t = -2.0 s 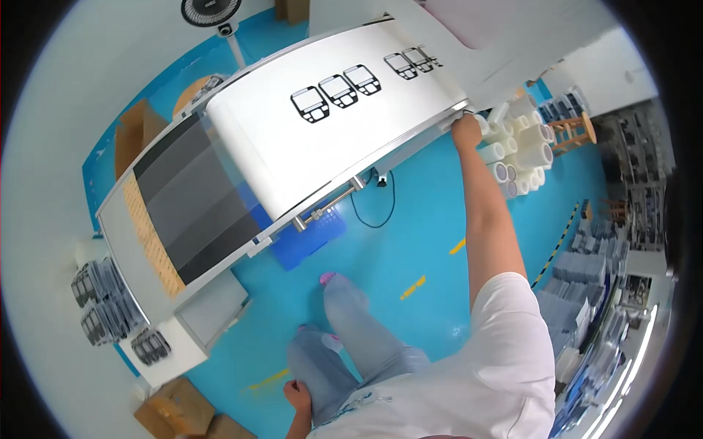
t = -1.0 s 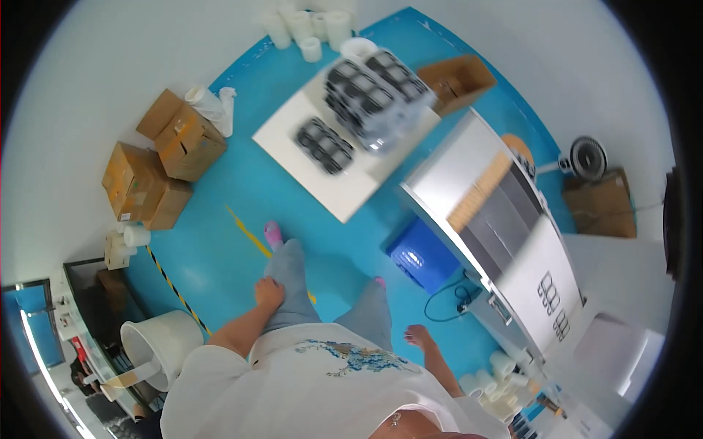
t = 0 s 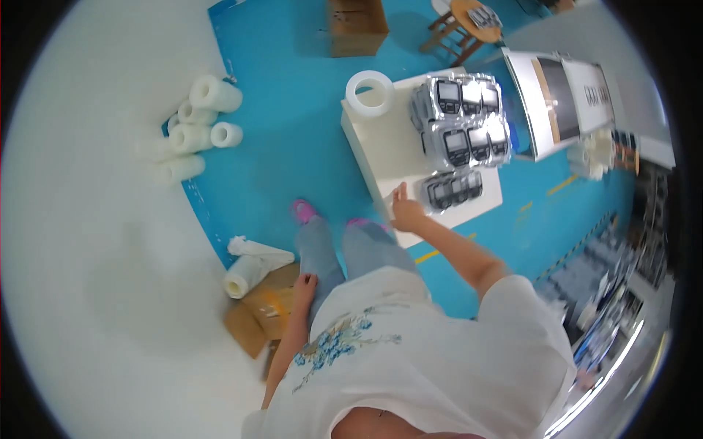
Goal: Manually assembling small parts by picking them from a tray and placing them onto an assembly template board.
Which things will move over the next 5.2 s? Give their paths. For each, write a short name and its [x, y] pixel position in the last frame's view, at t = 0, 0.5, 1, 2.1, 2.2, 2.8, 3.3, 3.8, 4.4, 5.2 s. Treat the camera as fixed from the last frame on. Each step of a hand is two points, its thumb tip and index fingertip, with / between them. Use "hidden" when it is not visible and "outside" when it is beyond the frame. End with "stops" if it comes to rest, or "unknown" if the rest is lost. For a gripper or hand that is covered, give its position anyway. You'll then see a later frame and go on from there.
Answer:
stack of clear sheets with black frames: [483, 16] [483, 16] [483, 16] [483, 16] [489, 15] [477, 28] [528, 19] [522, 19] [515, 43] [514, 38]
left hand: [311, 274]/[310, 276] [242, 157]/[239, 160] [276, 49]/[273, 52] [457, 20]/[453, 19] [467, 17]/[462, 17] [462, 16]/[457, 24] outside/[498, 9] [523, 10]/[516, 12] [520, 43]/[514, 47] [522, 31]/[530, 41]
right hand: [395, 221]/[397, 190] [368, 218]/[378, 221] [343, 108]/[344, 116] [468, 28]/[469, 32] [478, 25]/[478, 33] [467, 23]/[477, 37] [508, 11]/[521, 30] [525, 25]/[514, 24] [510, 31]/[524, 49] [508, 31]/[519, 52]

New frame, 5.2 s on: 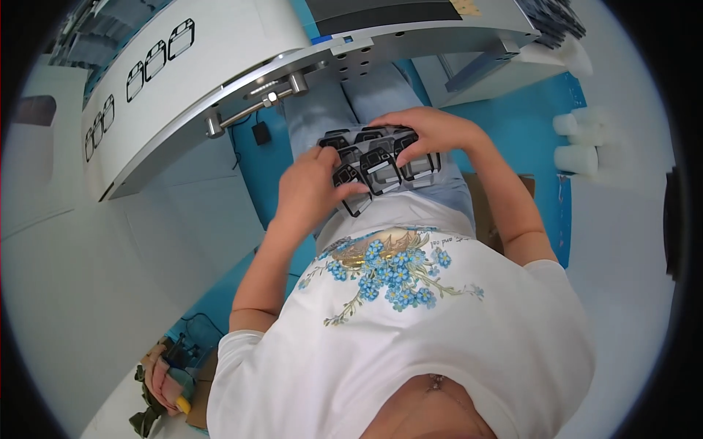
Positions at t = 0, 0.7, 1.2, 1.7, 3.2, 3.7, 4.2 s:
stack of clear sheets with black frames: [379, 159] [361, 146] stops
clear sheet with three black frames: hidden [357, 144] [359, 140] [357, 144] [292, 1] outside outside
left hand: [360, 183]/[333, 166] [309, 156]/[303, 145] [313, 166]/[311, 162] [319, 168]/[320, 156] [238, 4]/[233, 4] [240, 4]/[239, 0] [211, 12]/[209, 8]
right hand: [405, 168]/[373, 126] [390, 114]/[401, 107] [407, 117]/[412, 113] [418, 126]/[416, 121] outside outside outside

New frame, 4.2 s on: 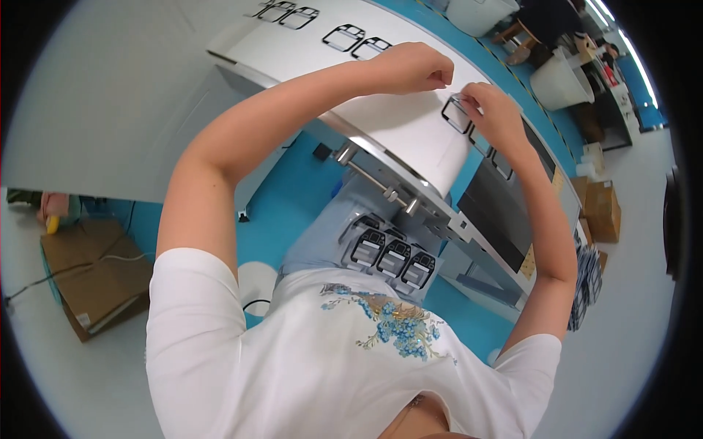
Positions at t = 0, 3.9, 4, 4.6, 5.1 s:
stack of clear sheets with black frames: [389, 254] [361, 267] [357, 264] [370, 259] [379, 251]
clear sheet with three black frames: [479, 137] [486, 124] stops
left hand: [442, 87]/[444, 82] [360, 285]/[353, 249] [364, 284]/[358, 246] [373, 277]/[368, 241] [364, 251]/[367, 234]

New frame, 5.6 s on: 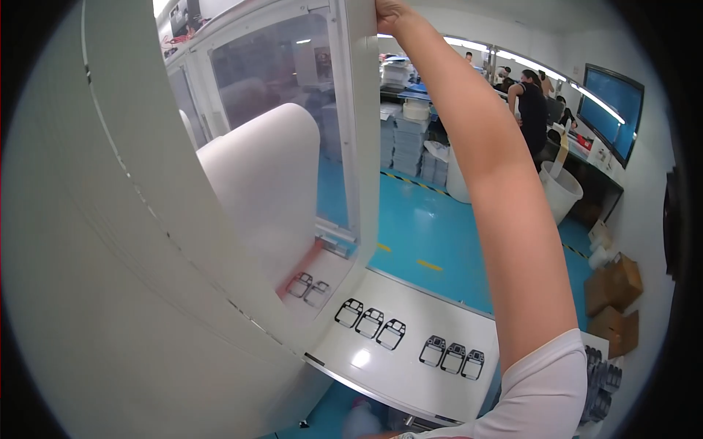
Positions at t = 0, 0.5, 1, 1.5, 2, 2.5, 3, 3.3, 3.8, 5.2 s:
clear sheet with three black frames: [453, 358] [453, 358] [453, 358] [453, 358] [453, 358] [453, 358] [378, 323] [380, 324] stops
left hand: [409, 409]/[412, 400] [403, 399]/[405, 390] outside outside outside outside [350, 306]/[339, 301] [356, 307]/[345, 304] [356, 312]/[354, 311] [368, 312]/[384, 316]
right hand: outside outside [285, 94]/[283, 102] [370, 249]/[377, 249] [404, 309]/[408, 294] [397, 316]/[400, 300] [378, 324]/[386, 307] [383, 323]/[389, 307] [371, 317]/[370, 298] [401, 364]/[402, 361]

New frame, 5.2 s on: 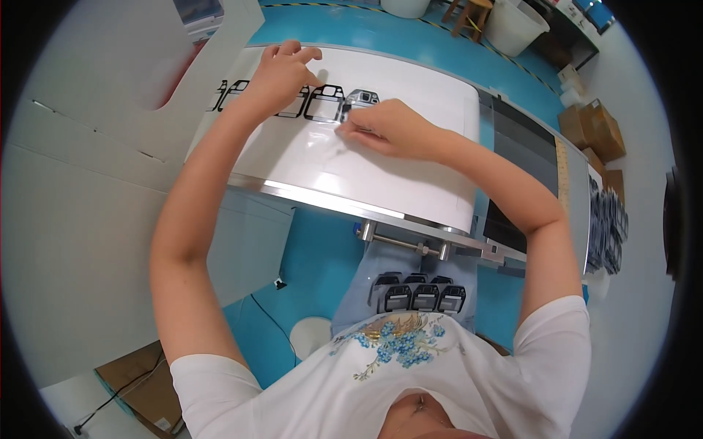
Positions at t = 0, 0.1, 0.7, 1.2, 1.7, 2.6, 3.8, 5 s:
stack of clear sheets with black frames: [418, 294] [418, 294] [418, 294] [418, 294] [419, 304] [383, 288] [408, 297] [405, 296]
transparent protective film: [330, 132] [334, 149] [348, 146] [549, 308] hidden hidden hidden hidden
open cardboard box: hidden hidden [492, 367] [492, 367] [492, 367] [460, 358] [484, 344] [484, 344]
left hand: [293, 80]/[317, 83] [293, 78]/[317, 82] [332, 82]/[338, 86] [314, 72]/[346, 68] [390, 305]/[412, 300] [372, 310]/[396, 287] [398, 313]/[408, 298] [402, 306]/[406, 298]
right hand: [354, 137]/[356, 133] [365, 146]/[366, 142] [362, 142]/[359, 140] [593, 281]/[594, 274] [513, 349]/[518, 343] [447, 346]/[449, 347] [429, 308]/[433, 303] [426, 304]/[432, 299]

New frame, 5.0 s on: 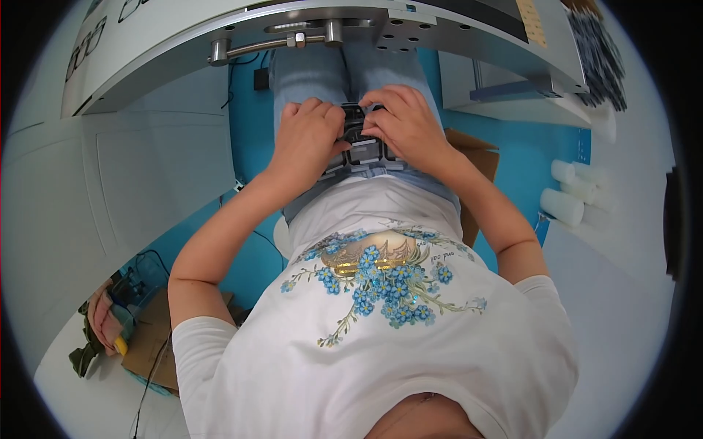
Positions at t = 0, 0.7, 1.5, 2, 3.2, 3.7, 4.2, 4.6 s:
clear sheet with three black frames: [360, 140] [358, 140] [366, 146] [358, 124] [356, 130] outside outside outside
left hand: [340, 146]/[337, 131] [359, 128]/[346, 124] [364, 100]/[367, 101] [313, 119]/[303, 114] [291, 132]/[296, 127] outside outside outside
right hand: [368, 133]/[373, 123] [369, 139]/[376, 126] [395, 150]/[391, 141] [405, 111]/[419, 105] [422, 125]/[420, 121] outside outside outside

